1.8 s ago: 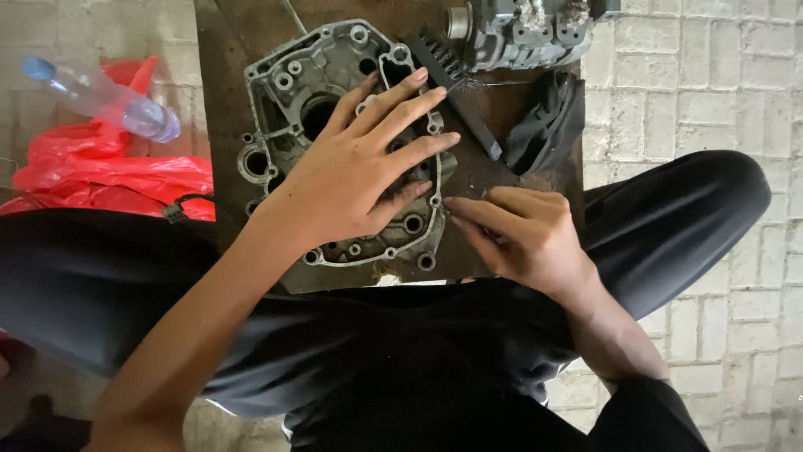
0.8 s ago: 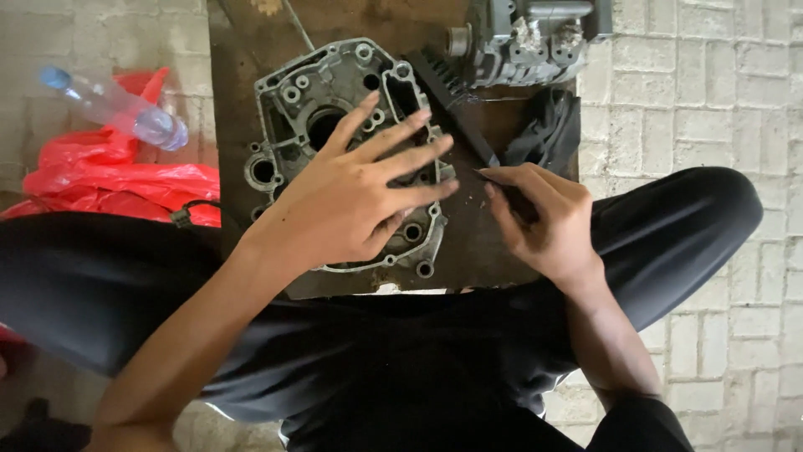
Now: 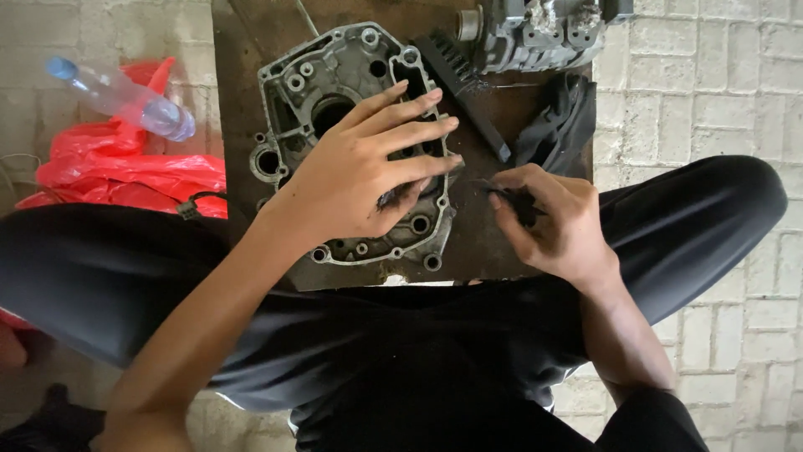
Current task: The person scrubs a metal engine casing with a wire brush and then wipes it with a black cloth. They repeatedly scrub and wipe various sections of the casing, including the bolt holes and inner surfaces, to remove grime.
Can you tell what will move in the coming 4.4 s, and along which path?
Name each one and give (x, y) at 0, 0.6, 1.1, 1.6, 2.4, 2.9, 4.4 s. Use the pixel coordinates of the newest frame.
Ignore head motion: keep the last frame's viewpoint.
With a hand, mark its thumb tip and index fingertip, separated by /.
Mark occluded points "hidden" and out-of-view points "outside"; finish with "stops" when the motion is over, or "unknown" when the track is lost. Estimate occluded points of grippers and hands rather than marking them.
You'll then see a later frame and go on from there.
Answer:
thin metal scraper blade: (494, 188) (462, 241) (455, 250) (450, 256) (457, 247) (451, 250) (458, 247)
left hand: (417, 178)/(452, 166) (427, 191)/(453, 168) stops
right hand: (499, 201)/(498, 183) (463, 257)/(465, 252) (453, 264)/(452, 261) (455, 268)/(450, 265) (460, 262)/(463, 259) (454, 264)/(451, 261) (456, 261)/(459, 256)

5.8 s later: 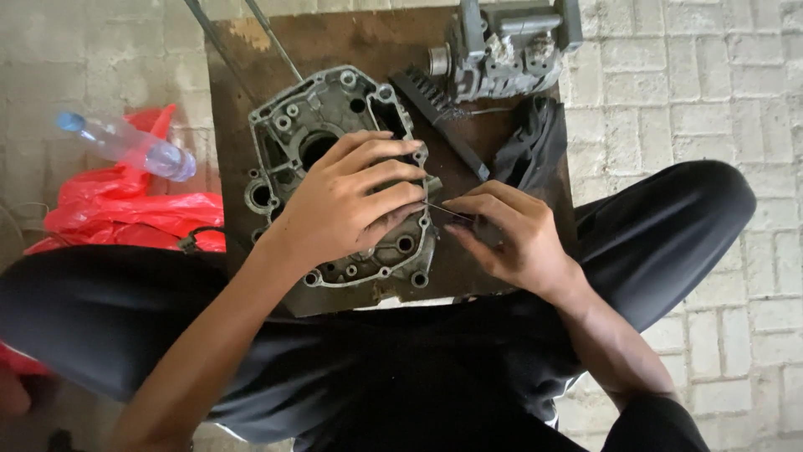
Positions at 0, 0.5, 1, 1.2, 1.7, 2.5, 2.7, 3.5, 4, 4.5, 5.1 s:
thin metal scraper blade: (452, 213) (438, 204) (434, 201) (437, 200) (441, 187) (419, 196) (418, 197) (418, 195) (422, 192) (453, 201) (449, 220)
black cloth: (533, 144) (533, 144) (533, 144) (533, 144) (533, 144) (533, 144) (533, 144) (533, 144) (533, 144) (533, 144) (524, 129)
left hand: (421, 199)/(420, 191) (408, 177)/(402, 184) (375, 147)/(390, 141) (363, 138)/(377, 129) (329, 121)/(306, 136) (343, 149)/(318, 157) (343, 144)/(316, 150) (389, 185)/(318, 39) (404, 219)/(358, 64) (376, 137)/(339, 48) (350, 116)/(333, 54)
right hand: (452, 230)/(451, 205) (461, 213)/(464, 210) (465, 211)/(466, 214) (470, 207)/(470, 209) (477, 206)/(477, 197) (480, 205)/(476, 197) (480, 205)/(475, 198) (478, 201)/(475, 194) (485, 198)/(480, 189) (481, 198)/(483, 198) (551, 120)/(555, 119)

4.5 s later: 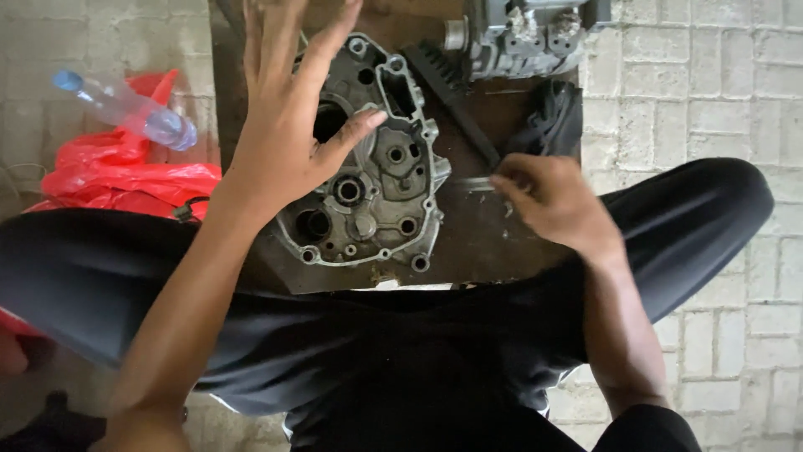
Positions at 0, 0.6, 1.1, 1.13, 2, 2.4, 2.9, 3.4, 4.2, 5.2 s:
black cloth: (548, 126) (549, 113) (465, 70) (469, 82) (452, 121) (411, 43) (393, 34) (412, 66) (403, 75) (450, 93)
left hand: (393, 110)/(359, 6) (365, 86)/(352, 12) (375, 89)/(373, 27) (374, 90)/(376, 27) (436, 54)/(435, 12) outside outside (392, 78)/(408, 25) (345, 14)/outside (440, 86)/(443, 49)
right hand: (498, 184)/(499, 185) (580, 104)/(585, 104) (525, 111)/(527, 112) (543, 86)/(547, 94) (484, 98)/(486, 113) (507, 92)/outside (458, 88)/(461, 94) (376, 87)/(418, 24) (454, 57)/(471, 101) (478, 96)/outside

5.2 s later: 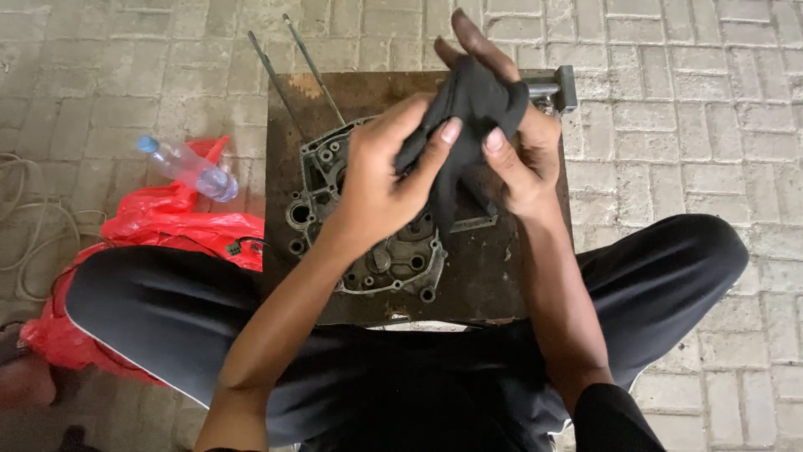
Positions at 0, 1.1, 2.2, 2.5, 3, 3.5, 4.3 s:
black cloth: (464, 128) (418, 233) (404, 231) (396, 233) (404, 231) (391, 223) (404, 209)
left hand: (457, 132)/(459, 109) (365, 131)/(393, 123) (363, 143)/(383, 118) stops
right hand: (483, 136)/(458, 75) (413, 261)/(420, 247) (389, 260)/(403, 244) (387, 262)/(389, 240) (393, 250)/(410, 240) (370, 245)/(387, 233) (377, 235)/(404, 215)

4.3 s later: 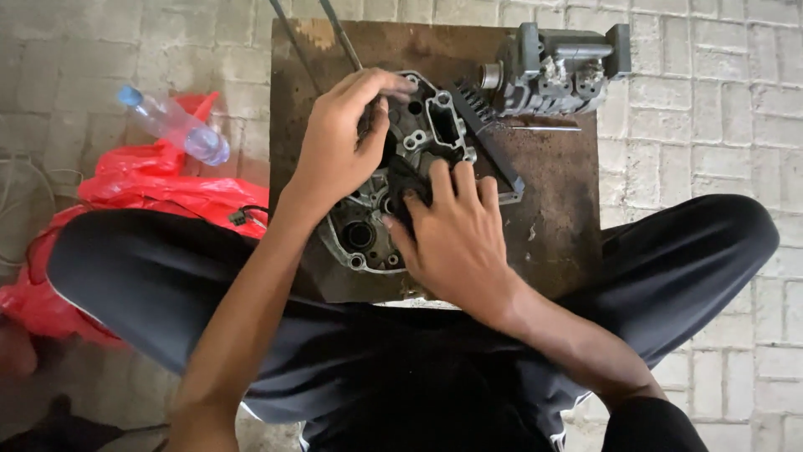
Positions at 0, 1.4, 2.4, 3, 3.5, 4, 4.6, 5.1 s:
black cloth: (418, 190) (405, 200) (415, 222) (431, 172) (529, 200) (444, 197) (414, 232) (424, 242)
right hand: (388, 217)/(416, 196) (379, 221)/(396, 207) (368, 258)/(426, 241) (393, 213)/(435, 197) (545, 233)/(527, 216) (450, 207)/(455, 201) (396, 290)/(416, 246) (401, 303)/(435, 264)

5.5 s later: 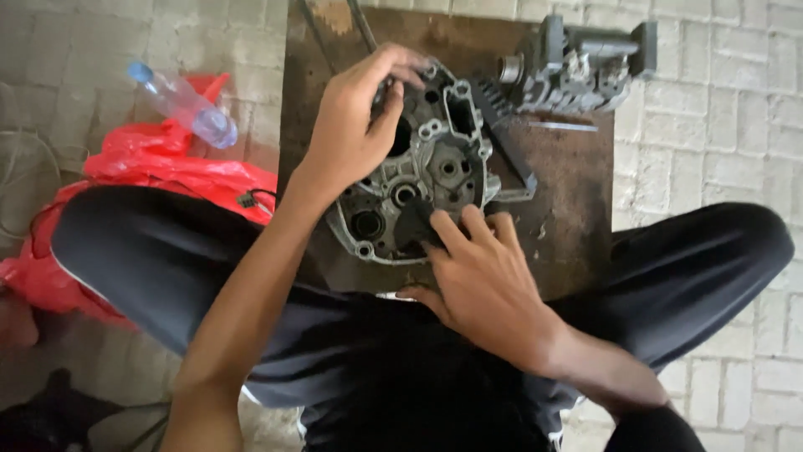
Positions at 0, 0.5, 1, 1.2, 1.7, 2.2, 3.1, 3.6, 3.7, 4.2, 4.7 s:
black cloth: (424, 226) (421, 228) (423, 230) (430, 236) (422, 225) (465, 237) (419, 229) (426, 234) (420, 231) (450, 243) (445, 236)
right hand: (405, 291)/(437, 249) (393, 289)/(431, 260) (395, 284)/(438, 262) (408, 283)/(449, 265) (395, 267)/(429, 242) (458, 220)/(476, 229) (409, 262)/(439, 251) (400, 277)/(445, 270) (393, 278)/(444, 268) (456, 267)/(475, 265) (408, 275)/(465, 280)

